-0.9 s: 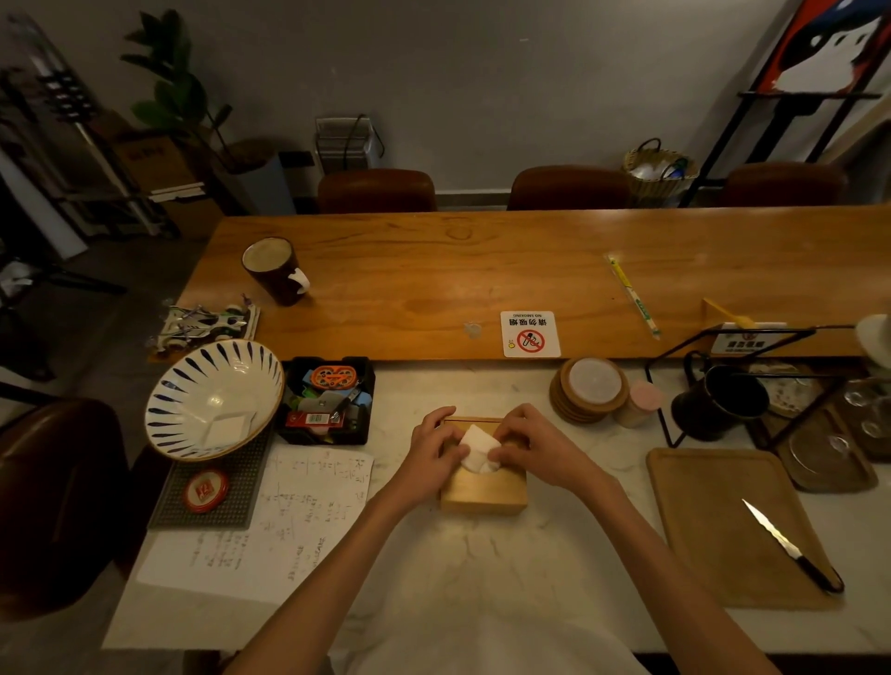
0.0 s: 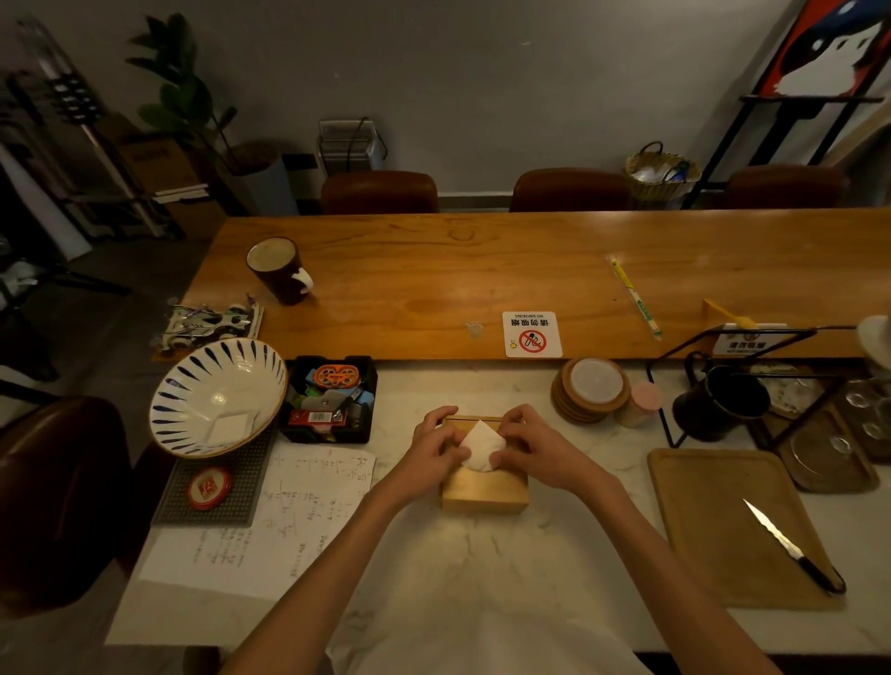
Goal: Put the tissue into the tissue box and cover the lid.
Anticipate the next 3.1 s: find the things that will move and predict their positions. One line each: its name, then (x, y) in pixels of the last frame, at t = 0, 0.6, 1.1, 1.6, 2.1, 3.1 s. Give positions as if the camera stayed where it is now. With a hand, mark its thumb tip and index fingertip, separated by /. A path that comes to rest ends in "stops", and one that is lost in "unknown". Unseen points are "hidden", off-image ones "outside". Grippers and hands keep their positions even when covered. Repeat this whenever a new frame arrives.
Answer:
wooden tissue box with white tissue: (484, 465) (484, 465) (484, 465) (483, 458) (475, 403) (472, 384)
left hand: (465, 452)/(465, 454) (471, 452)/(470, 448) (448, 428)/(434, 403) (456, 445)/(444, 423) (457, 411)/(433, 383) (461, 395)/(430, 372)
right hand: (491, 458)/(494, 451) (497, 448)/(496, 444) (534, 420)/(529, 404) (526, 437)/(503, 430) (491, 408)/(508, 384) (483, 396)/(505, 374)

